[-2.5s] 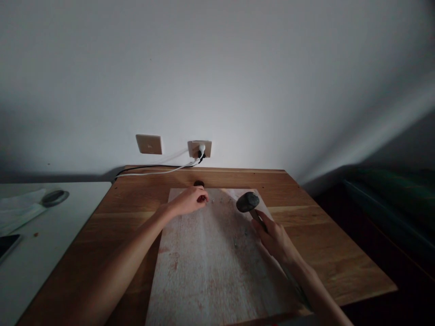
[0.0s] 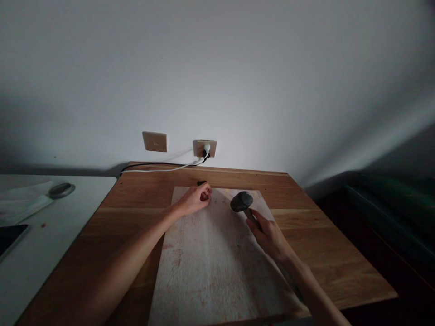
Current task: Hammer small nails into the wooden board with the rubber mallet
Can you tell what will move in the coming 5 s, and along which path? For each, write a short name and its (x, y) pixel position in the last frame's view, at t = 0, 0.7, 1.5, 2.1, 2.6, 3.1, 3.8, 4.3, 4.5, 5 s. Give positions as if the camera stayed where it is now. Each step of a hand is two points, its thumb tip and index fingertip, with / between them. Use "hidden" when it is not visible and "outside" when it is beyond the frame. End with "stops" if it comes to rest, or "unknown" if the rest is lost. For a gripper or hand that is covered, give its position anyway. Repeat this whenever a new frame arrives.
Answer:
black rubber mallet: (259, 228) (231, 215) (272, 234) (273, 234) (271, 234) (239, 217) (224, 216) (254, 236) stops
small metal nail: hidden hidden hidden hidden hidden (236, 241) (236, 241) (219, 220) (213, 212) (199, 195)
left hand: (208, 200)/(210, 195) (205, 201)/(213, 189) (249, 234)/(245, 238) (200, 197)/(204, 197) (201, 199)/(204, 199) (199, 200)/(205, 193) (195, 201)/(205, 188) (234, 232)/(233, 235) (238, 245)/(234, 251) (197, 198)/(203, 197)
right hand: (248, 218)/(242, 212) (222, 207)/(216, 202) (263, 225)/(256, 219) (263, 225)/(255, 219) (263, 225)/(255, 219) (227, 207)/(222, 201) (215, 209)/(210, 204) (243, 228)/(236, 222) stops

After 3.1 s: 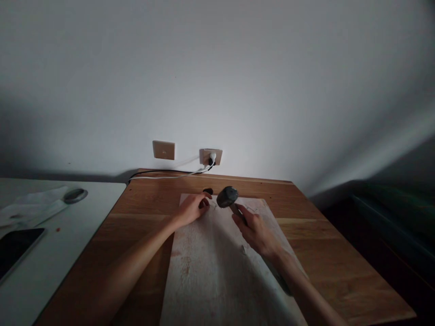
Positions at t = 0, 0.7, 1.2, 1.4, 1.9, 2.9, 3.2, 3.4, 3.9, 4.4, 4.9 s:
black rubber mallet: (247, 225) (231, 224) (262, 246) (261, 248) (261, 247) (261, 248) (262, 247) (261, 247) (224, 223) (223, 227) (262, 262)
small metal nail: (244, 250) (244, 250) (226, 228) (220, 220) (207, 203) (201, 203) (202, 205) (202, 206) (199, 204) hidden hidden
left hand: (206, 207)/(212, 201) (202, 209)/(211, 195) (242, 241)/(241, 245) (246, 255)/(242, 260) (204, 205)/(210, 204) (201, 206)/(201, 206) (201, 207)/(202, 208) (201, 207)/(201, 209) (198, 208)/(203, 195) (196, 208)/(203, 194) (199, 208)/(203, 199)
right hand: (234, 215)/(229, 209) (223, 217)/(217, 212) (251, 237)/(243, 231) (251, 236)/(242, 228) (250, 237)/(242, 229) (251, 237)/(244, 230) (251, 236)/(244, 230) (249, 237)/(242, 231) (215, 214)/(210, 210) (214, 216)/(208, 211) (256, 239)/(253, 233)

